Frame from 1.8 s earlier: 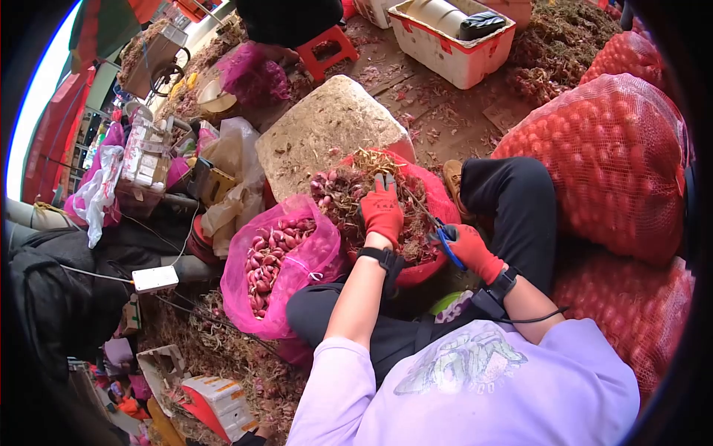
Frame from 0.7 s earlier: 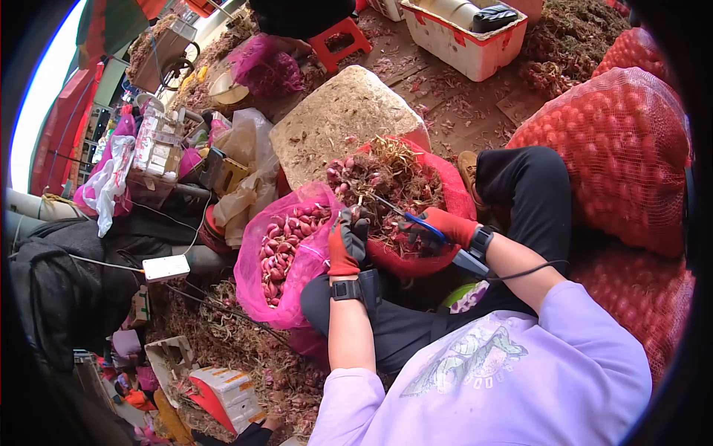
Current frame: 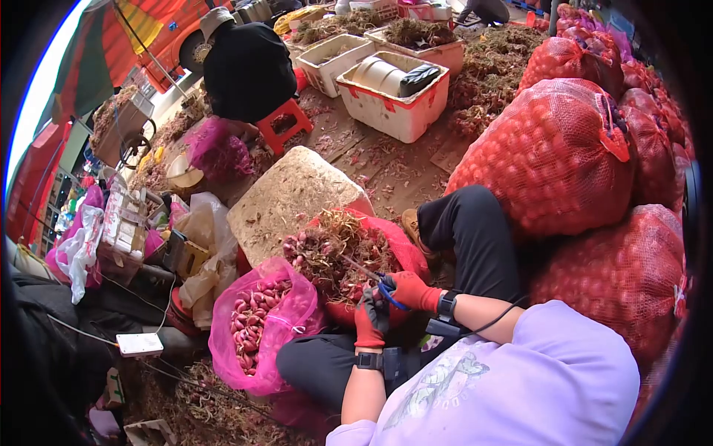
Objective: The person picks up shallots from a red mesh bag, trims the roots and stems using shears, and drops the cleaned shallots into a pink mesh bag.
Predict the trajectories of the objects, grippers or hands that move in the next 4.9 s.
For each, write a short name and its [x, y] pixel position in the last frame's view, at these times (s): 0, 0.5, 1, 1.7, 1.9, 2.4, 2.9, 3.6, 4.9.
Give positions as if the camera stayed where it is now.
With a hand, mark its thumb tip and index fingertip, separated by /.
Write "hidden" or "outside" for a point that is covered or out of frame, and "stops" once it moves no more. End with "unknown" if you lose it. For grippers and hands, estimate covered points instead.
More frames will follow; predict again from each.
blue-handled shears: [378, 280] [386, 278] [382, 270] [396, 257] [393, 258] [386, 270] [390, 263] [374, 277] [396, 284]
shallot with dry stem: [371, 289] [378, 290] [373, 288] [375, 282] [381, 287] [377, 279] [365, 290] [370, 287] [351, 282]
left hand: [372, 292]/[381, 289] [377, 289]/[382, 282] [368, 286]/[376, 288] [351, 285]/[347, 278] [377, 288]/[383, 282] [372, 285]/[379, 279] [352, 290]/[358, 285] [371, 292]/[376, 288] [353, 290]/[342, 279]
right hand: [378, 293]/[385, 286] [389, 291]/[391, 284] [380, 282]/[384, 275] [389, 271]/[385, 274] [389, 273]/[386, 275] [380, 282]/[382, 282] [386, 269]/[389, 265] [375, 286]/[377, 276] [394, 296]/[408, 288]

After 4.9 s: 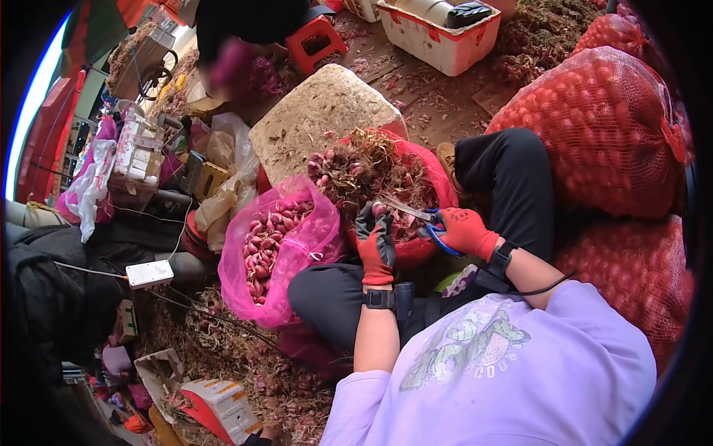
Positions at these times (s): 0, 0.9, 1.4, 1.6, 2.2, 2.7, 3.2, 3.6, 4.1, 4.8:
blue-handled shears: [429, 219] [440, 204] [437, 207] [439, 202] [437, 199] [439, 192] [438, 196] [437, 199] [380, 210] [410, 202]
shallot cluster with dry stems: hidden hidden hidden hidden hidden hidden [310, 171] [314, 183] [320, 211] [334, 206]
left hand: [381, 219]/[370, 206] [327, 216]/[332, 206] [338, 211]/[314, 195] [336, 215]/[316, 199] [317, 191]/[307, 184] [320, 179]/[300, 172] [314, 182]/[292, 167] [324, 195]/[303, 175] [333, 216]/[319, 209] [339, 206]/[336, 201]
right hand: [425, 232]/[440, 225] [432, 209]/[439, 221] [432, 218]/[437, 222] [435, 215]/[439, 216] [433, 210]/[438, 211] [437, 204]/[439, 205] [435, 208]/[439, 208] [433, 210]/[434, 212] [374, 213]/[376, 235] [411, 219]/[410, 231]

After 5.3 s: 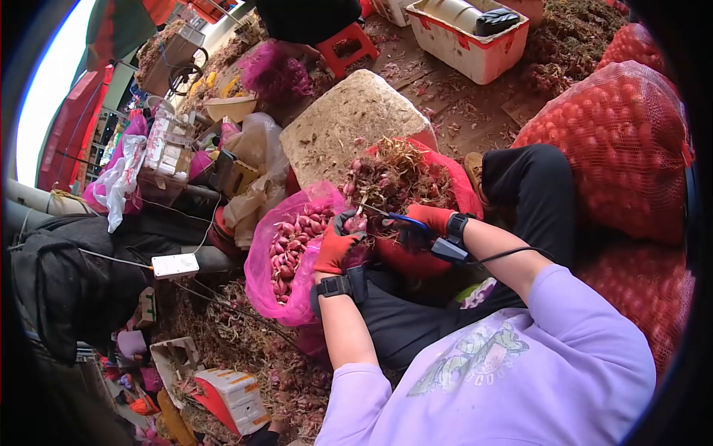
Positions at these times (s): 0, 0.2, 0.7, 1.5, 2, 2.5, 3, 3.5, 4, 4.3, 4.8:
blue-handled shears: [392, 216] [411, 210] [443, 220] [430, 218] [449, 199] [455, 188] [448, 205] [447, 206] [432, 206] [446, 189] [458, 199]
shallot cluster with dry stems: [355, 223] [360, 217] [429, 232] [418, 226] [411, 226] [408, 226] [415, 228] [427, 226] [424, 226] [429, 229] [404, 241]
left hand: [363, 234]/[352, 213] [366, 230]/[357, 205] [432, 236]/[433, 228] [414, 222]/[422, 221] [392, 220]/[410, 216] [384, 224]/[387, 221] [419, 230]/[419, 221] [431, 232]/[429, 222] [430, 226]/[434, 223] [431, 232]/[427, 220] [386, 227]/[398, 222]
right hand: [391, 227]/[396, 237] [407, 216]/[410, 223] [436, 232]/[436, 221] [425, 232]/[429, 216] [434, 207]/[432, 210] [439, 194]/[436, 195] [438, 215]/[436, 218] [438, 221]/[440, 217] [427, 211]/[427, 211] [438, 193]/[442, 199] [450, 209]/[449, 214]

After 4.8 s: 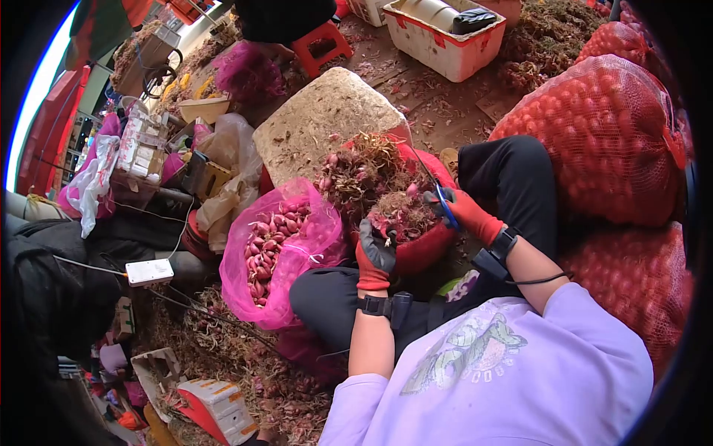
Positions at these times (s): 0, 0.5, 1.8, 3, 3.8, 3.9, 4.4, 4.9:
blue-handled shears: [438, 191] [403, 204] [434, 173] [419, 223] [431, 221] [431, 223] [435, 226] [430, 232]
shallot cluster with dry stems: [384, 235] [400, 227] [386, 226] [382, 219] [387, 210] [388, 212] [391, 211] [385, 217]
left hand: [366, 221]/[377, 215] [402, 226]/[409, 219] [373, 215]/[383, 220] [371, 220]/[374, 210] [386, 221]/[376, 206] [389, 222]/[377, 205] [390, 222]/[391, 209] [382, 219]/[380, 211]
right hand: [430, 201]/[429, 207] [408, 222]/[409, 204] [424, 180]/[419, 181] [421, 233]/[433, 232] [430, 233]/[444, 234] [431, 237]/[447, 237] [434, 237]/[446, 235] [431, 244]/[438, 242]

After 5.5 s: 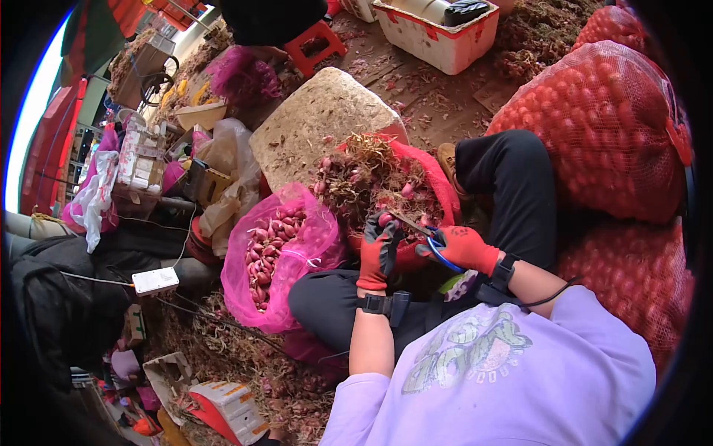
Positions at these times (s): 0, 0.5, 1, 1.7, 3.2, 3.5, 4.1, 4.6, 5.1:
blue-handled shears: [428, 234] [429, 227] [433, 227] [435, 232] [427, 194] [428, 200] [423, 200] [422, 213] [411, 218]
shallot cluster with dry stems: [385, 220] [382, 216] [382, 219] [385, 221] [390, 221] [400, 219] [397, 227] stops
left hand: [388, 224]/[386, 217] [384, 227]/[379, 212] [383, 229]/[369, 206] [381, 230]/[372, 210] [388, 223]/[382, 211] [403, 230]/[400, 219] [399, 228]/[399, 230] [409, 232]/[406, 217] [397, 227]/[398, 226]
right hand: [423, 253]/[441, 246] [428, 243]/[434, 252] [432, 239]/[449, 236] [436, 244]/[451, 239] [417, 199]/[410, 203] [416, 211]/[408, 213] [406, 221]/[409, 216] [415, 229]/[416, 217] [407, 235]/[410, 217]

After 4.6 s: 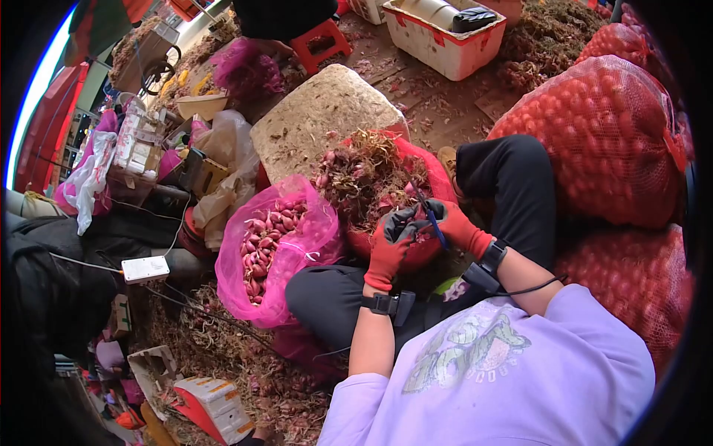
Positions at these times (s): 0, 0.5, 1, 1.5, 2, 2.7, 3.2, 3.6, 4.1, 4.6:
blue-handled shears: [427, 210] [415, 214] [437, 193] [438, 200] [416, 223] [432, 221] [436, 224] [437, 227] [435, 221] [412, 210]
shallot cluster with dry stems: [405, 221] [404, 225] [411, 215] [396, 223] [398, 219] [391, 219] [388, 217] [388, 216] [373, 222] [401, 225]
left hand: [413, 228]/[410, 213] [400, 223]/[401, 223] [386, 217]/[390, 209] [389, 220]/[394, 216] [400, 219]/[403, 212] [396, 225]/[392, 213] [396, 223]/[383, 207] [395, 222]/[386, 209] [369, 223]/[364, 202] [398, 221]/[397, 205]
right hand: [419, 225]/[420, 214] [411, 230]/[414, 213] [427, 207]/[421, 203] [421, 217]/[418, 204] [412, 240]/[414, 228] [430, 237]/[442, 218] [432, 241]/[443, 226] [432, 241]/[448, 238] [430, 236]/[438, 237] [408, 228]/[411, 229]

